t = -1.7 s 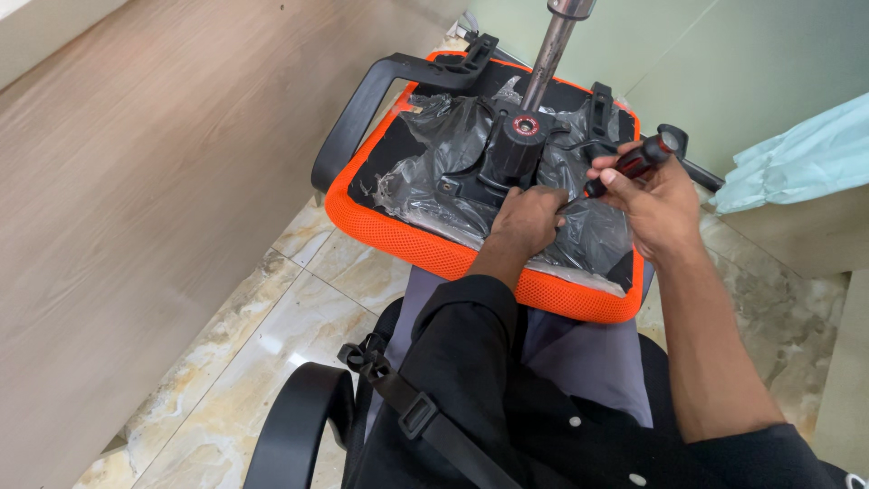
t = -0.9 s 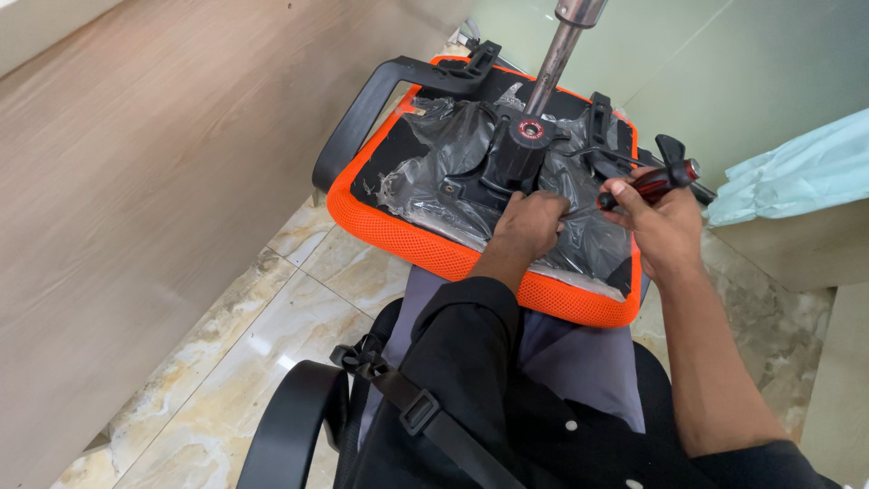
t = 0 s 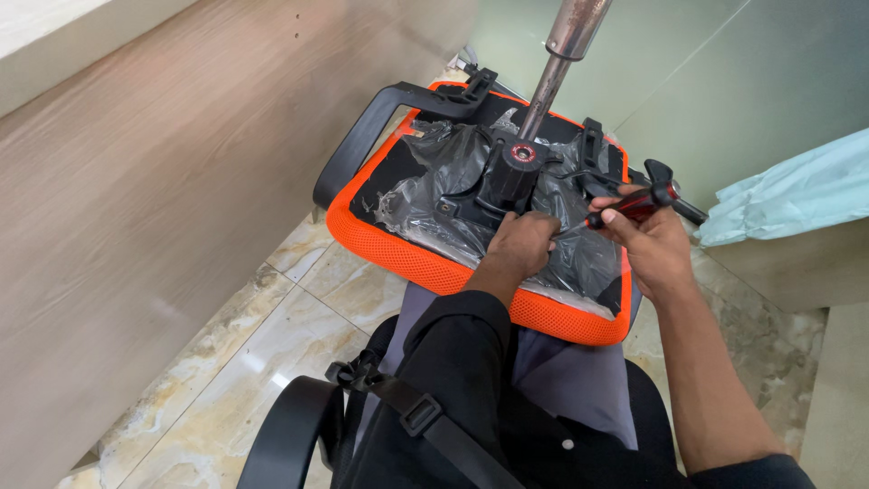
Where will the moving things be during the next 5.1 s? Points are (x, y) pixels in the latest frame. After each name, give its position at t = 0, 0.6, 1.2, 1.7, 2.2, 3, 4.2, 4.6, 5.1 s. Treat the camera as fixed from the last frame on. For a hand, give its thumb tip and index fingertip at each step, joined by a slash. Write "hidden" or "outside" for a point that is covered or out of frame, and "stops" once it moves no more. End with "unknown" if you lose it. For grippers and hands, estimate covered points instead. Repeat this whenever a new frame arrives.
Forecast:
red and black screwdriver: (621, 209) (621, 211) (615, 213) (615, 223) (612, 230) (611, 238) (611, 236) (613, 231) (610, 227)
right hand: (607, 214)/(619, 192) (609, 213)/(619, 192) (601, 216)/(613, 200) (604, 222)/(621, 192) (603, 234)/(625, 199) (619, 216)/(651, 215) (626, 225)/(641, 216) (627, 220)/(641, 215) (624, 215)/(641, 210)

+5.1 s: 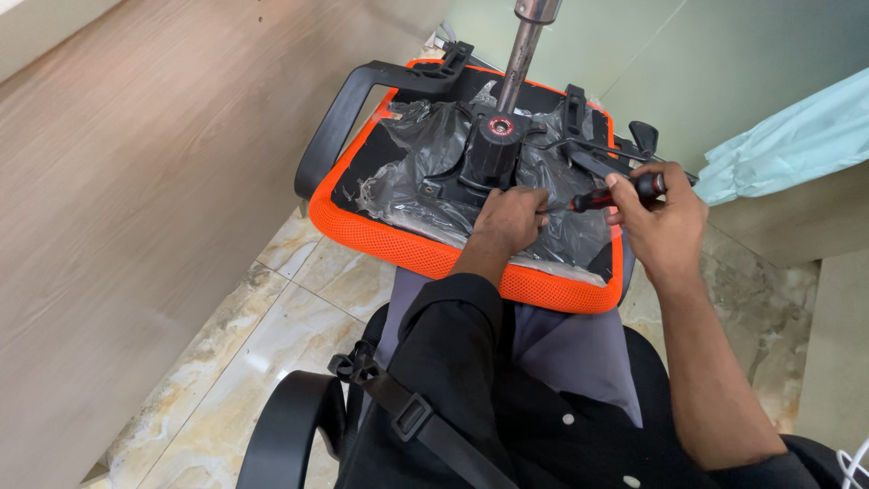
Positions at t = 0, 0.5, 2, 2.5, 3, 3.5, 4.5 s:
right hand: (613, 184)/(631, 178) (614, 180)/(632, 174) (609, 202)/(625, 169) (614, 201)/(626, 169) (607, 211)/(607, 182) (602, 210)/(611, 168) (613, 201)/(619, 171)

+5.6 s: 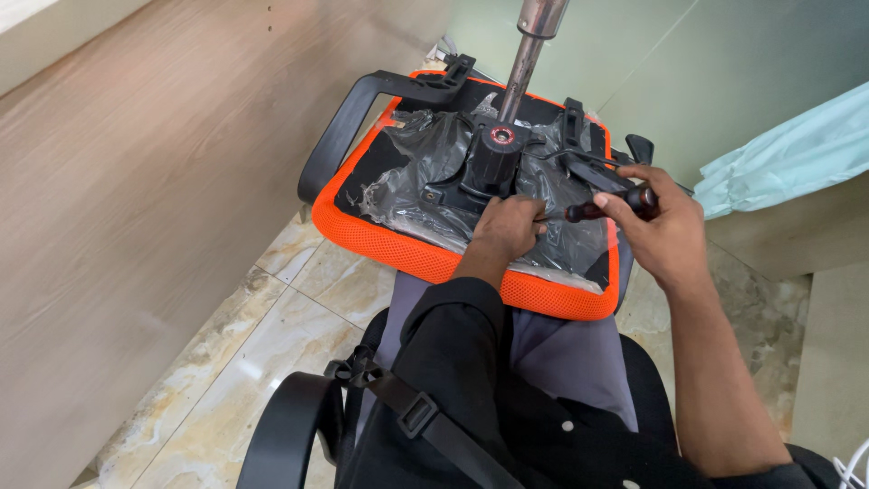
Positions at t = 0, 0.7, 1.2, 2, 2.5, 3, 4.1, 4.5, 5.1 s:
right hand: (601, 204)/(622, 181) (609, 199)/(630, 193) (615, 196)/(635, 196) (606, 226)/(607, 196) (607, 213)/(616, 185) (598, 223)/(606, 194) (609, 215)/(614, 186) (606, 218)/(611, 187) (608, 210)/(613, 174)

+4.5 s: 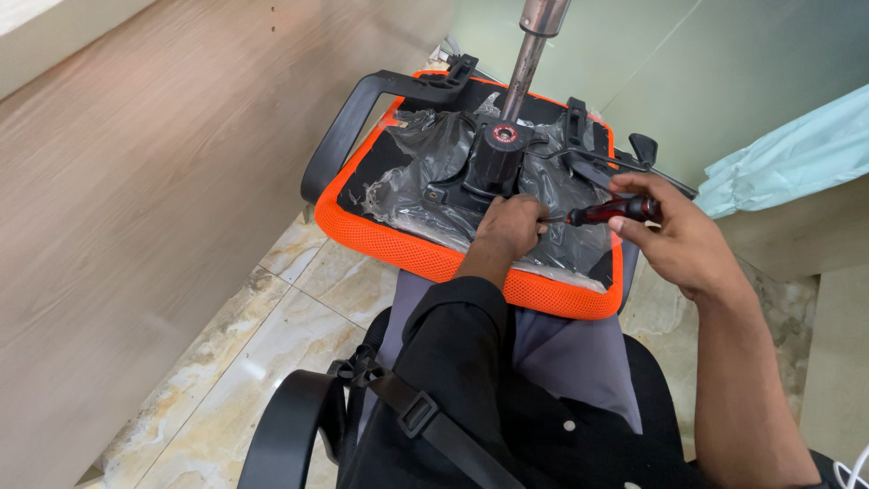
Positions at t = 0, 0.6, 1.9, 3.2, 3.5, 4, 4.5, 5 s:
right hand: (610, 218)/(614, 188) (612, 211)/(617, 174) (614, 199)/(630, 174) (612, 194)/(639, 181) (613, 202)/(625, 173) (617, 205)/(624, 172) (617, 205)/(628, 179) (621, 213)/(637, 186)

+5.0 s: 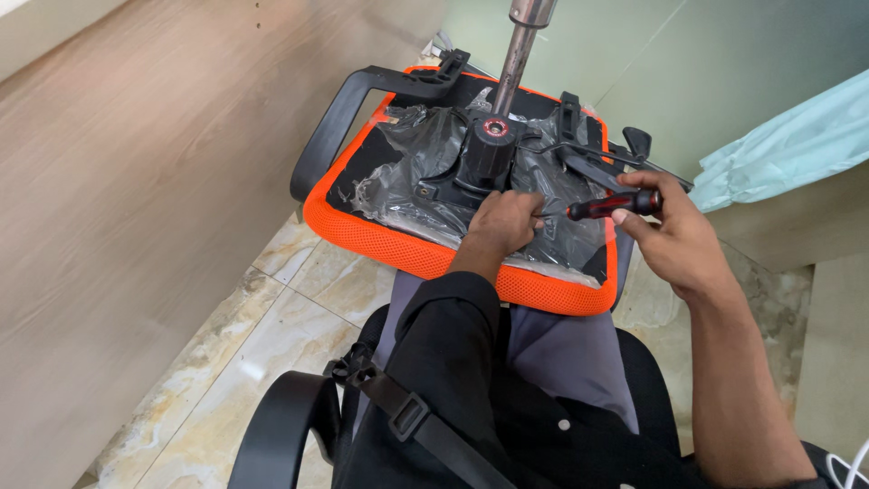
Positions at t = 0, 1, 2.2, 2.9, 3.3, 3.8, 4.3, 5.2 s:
right hand: (612, 207)/(628, 178) (597, 199)/(621, 169) (610, 198)/(626, 193) (605, 209)/(622, 181) (603, 192)/(628, 188) (606, 193)/(628, 180) (608, 188)/(626, 183) (611, 188)/(634, 182)

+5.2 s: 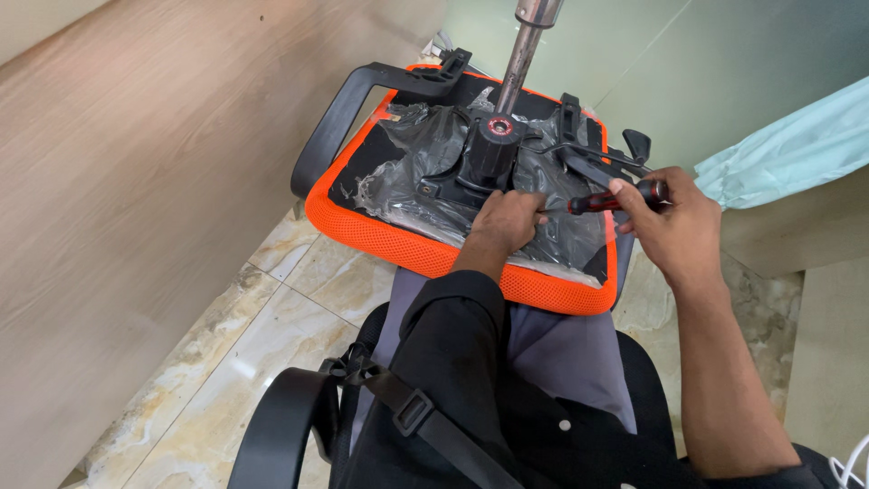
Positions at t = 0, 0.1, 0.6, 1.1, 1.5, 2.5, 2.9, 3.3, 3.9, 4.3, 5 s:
right hand: (617, 191)/(639, 186) (620, 193)/(638, 182) (626, 186)/(632, 177) (624, 188)/(634, 175) (617, 193)/(629, 197) (613, 203)/(629, 197) (613, 200)/(631, 187) (618, 207)/(627, 186) (609, 203)/(631, 199) (616, 211)/(629, 180) (612, 217)/(635, 192)

